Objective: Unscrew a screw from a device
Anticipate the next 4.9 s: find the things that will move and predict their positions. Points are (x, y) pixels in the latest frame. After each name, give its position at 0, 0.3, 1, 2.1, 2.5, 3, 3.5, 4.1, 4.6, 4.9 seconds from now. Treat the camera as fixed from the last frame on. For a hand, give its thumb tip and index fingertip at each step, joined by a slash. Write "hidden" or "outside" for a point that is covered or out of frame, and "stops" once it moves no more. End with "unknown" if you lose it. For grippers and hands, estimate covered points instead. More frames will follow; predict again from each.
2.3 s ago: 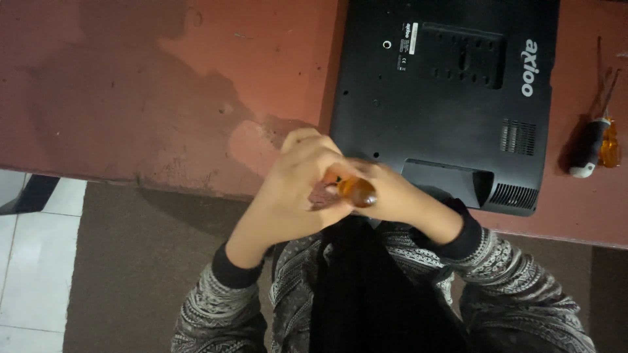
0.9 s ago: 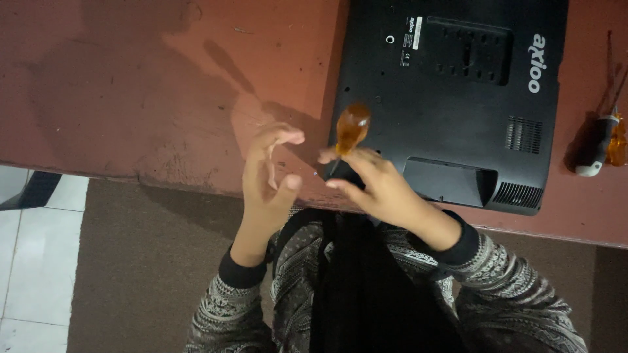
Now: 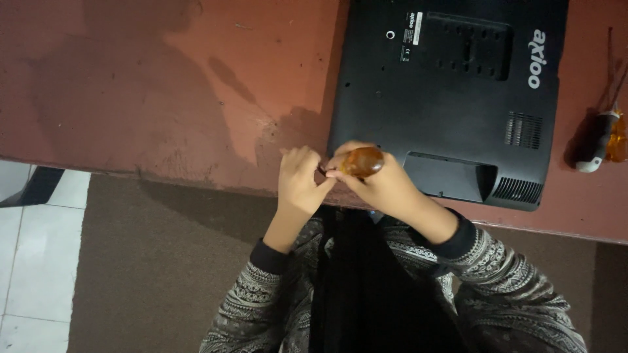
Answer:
long orange-handled screwdriver: (349, 164) (370, 141) (447, 116) (423, 73) (425, 75) (421, 74) (423, 74) (524, 104) outside outside
black Axioo all-in-one computer: (451, 76) (451, 76) (451, 76) (451, 76) (451, 76) (451, 76) (451, 76) (451, 76) (447, 65) (441, 65)
small dark screw: (322, 171) (321, 170) (293, 153) (226, 102) stops
left hand: (335, 171)/(319, 170) (340, 190)/(317, 170) (296, 156)/(289, 156) (204, 110)/(219, 96) (210, 109)/(211, 92) (216, 105)/(216, 100) (217, 105)/(216, 99) (221, 109)/(223, 102) (363, 116)/(361, 87) (384, 119)/(358, 78)
right hand: (329, 174)/(330, 164) (338, 162)/(334, 160) (360, 139)/(359, 138) (357, 96)/(359, 96) (359, 98)/(360, 99) (357, 98)/(360, 96) (358, 98)/(360, 96) (456, 95)/(462, 98) (627, 166)/outside (613, 168)/(613, 172)

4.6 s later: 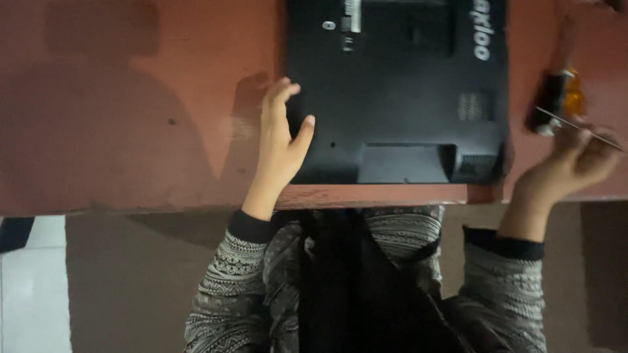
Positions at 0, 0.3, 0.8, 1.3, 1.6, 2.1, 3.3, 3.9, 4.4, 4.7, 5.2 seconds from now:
long orange-handled screwdriver: (603, 139) outside outside outside outside outside (332, 169) (329, 159) (321, 166) (316, 158) (293, 142)
black Axioo all-in-one computer: (394, 49) (393, 49) (394, 52) (394, 52) (404, 46) (369, 82) stops
left hand: (308, 117)/(300, 89) (331, 117)/(298, 78) (333, 116)/(296, 74) (325, 122)/(287, 72) (326, 124)/(294, 84) (365, 215)/(315, 180) (312, 167)/(325, 124) (327, 157)/(326, 151) (330, 171)/(321, 149) (340, 174)/(313, 145) (315, 154)/(283, 145)
right hand: (581, 131)/(589, 135) (570, 134)/(570, 137) (619, 158)/(617, 164) (577, 155)/(578, 158) (568, 141)/(566, 144) (568, 89)/(566, 80) (328, 197)/(329, 185) (324, 191)/(333, 136) (327, 132)/(300, 157) (316, 172)/(323, 134) (298, 183)/(301, 156)

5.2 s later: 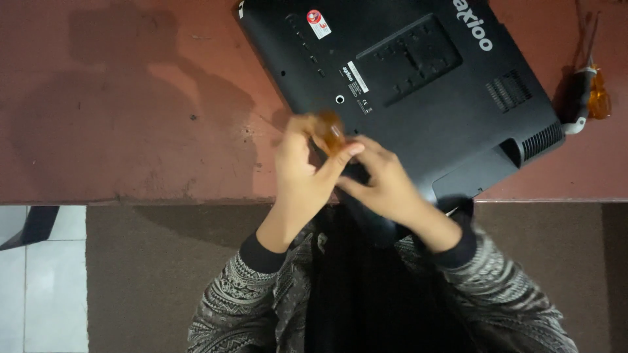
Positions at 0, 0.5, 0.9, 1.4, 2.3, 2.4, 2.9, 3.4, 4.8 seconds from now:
long orange-handled screwdriver: (331, 135) (337, 153) (339, 187) (345, 173) (440, 90) (436, 90) (364, 169) (402, 133) (395, 120)
left hand: (356, 146)/(324, 138) (334, 155)/(333, 162) (340, 160)/(340, 155) (340, 152)/(328, 172) (336, 168)/(328, 153) (334, 165)/(329, 153) (292, 154)/(297, 144) (301, 159)/(305, 148) (302, 156)/(306, 147)
right hand: (332, 177)/(336, 150) (336, 169)/(334, 153) (329, 176)/(327, 168) (342, 174)/(340, 170) (364, 138)/(366, 130) (363, 137)/(365, 130) (348, 162)/(328, 159) (348, 151)/(342, 151) (347, 149)/(340, 150)

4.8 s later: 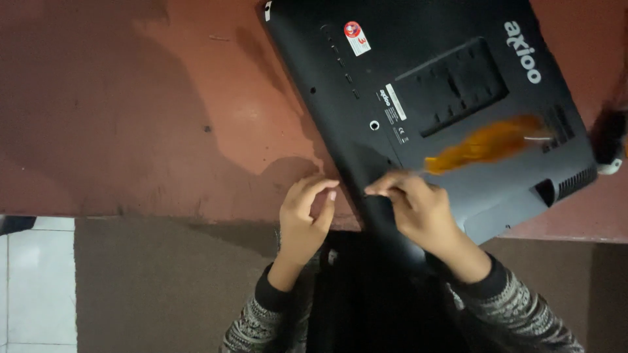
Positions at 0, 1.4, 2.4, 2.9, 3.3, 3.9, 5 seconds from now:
long orange-handled screwdriver: (440, 164) (407, 194) (306, 215) (365, 166) (435, 176) (415, 181) (460, 211)
left hand: (331, 190)/(336, 180) (317, 185)/(328, 178) (350, 200)/(349, 195) (354, 196)/(357, 185) (340, 193)/(341, 189) (341, 195)/(347, 189) (299, 175)/(308, 163)
right hand: (382, 186)/(375, 190) (382, 188)/(359, 197) (351, 210)/(354, 196) (362, 195)/(363, 183) (375, 197)/(370, 203) (378, 197)/(371, 203) (389, 198)/(378, 203)

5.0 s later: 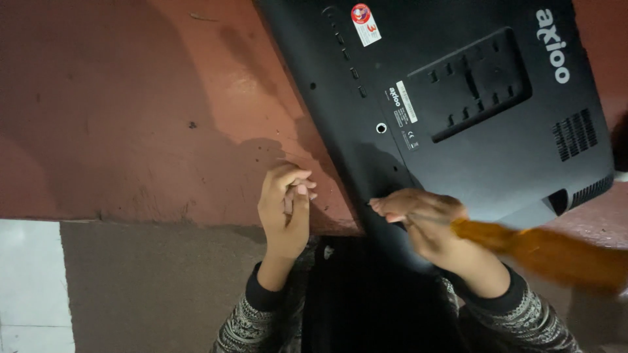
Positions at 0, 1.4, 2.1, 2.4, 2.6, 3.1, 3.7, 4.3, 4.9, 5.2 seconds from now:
long orange-handled screwdriver: (471, 230) (398, 221) (519, 209) (527, 210) (537, 179) (483, 141) (517, 143) outside outside outside
black Axioo all-in-one computer: (451, 103) (451, 103) (451, 103) (451, 103) (451, 103) (451, 103) (451, 103) (459, 99) (442, 99) (440, 81)
small dark screw: hidden hidden (363, 204) (345, 189) (215, 149) (214, 125) (194, 119) stops
left hand: (295, 186)/(306, 172) (419, 256)/(406, 225) (361, 224)/(355, 206) (348, 211)/(346, 205) (198, 168)/(200, 168) (170, 131)/(174, 121) (146, 130)/(154, 114) outside (314, 6)/outside (295, 69)/(260, 29)
right hand: (394, 211)/(381, 216) (374, 219)/(373, 202) (409, 222)/(406, 219) (401, 215)/(401, 210) (409, 174)/(412, 172) (409, 145)/(416, 146) (412, 145)/(416, 151) (556, 247)/(560, 250) (616, 171)/(613, 169) outside

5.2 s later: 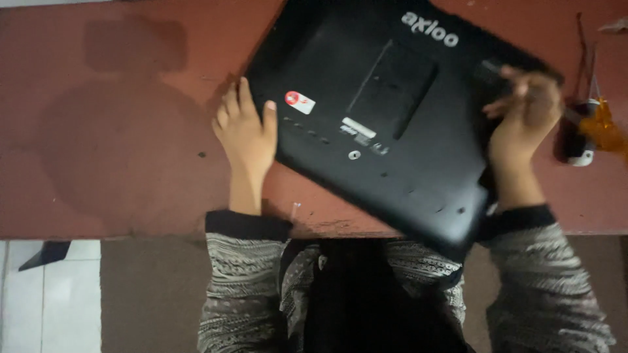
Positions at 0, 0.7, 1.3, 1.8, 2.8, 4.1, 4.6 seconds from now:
long orange-handled screwdriver: (584, 123) (349, 131) (336, 141) (274, 154) (301, 144) (319, 135) (344, 147)
left hand: (270, 105)/(242, 81) (272, 138)/(249, 108) (283, 156)/(295, 110) (317, 138)/(287, 162) (298, 150)/(297, 156) (307, 151)/(305, 148) (311, 155)/(312, 153)
right hand: (523, 86)/(520, 85) (316, 157)/(319, 166) (332, 159)/(310, 160) (298, 171)/(288, 156) (313, 158)/(318, 171) (305, 153)/(303, 167) (315, 156)/(322, 167)

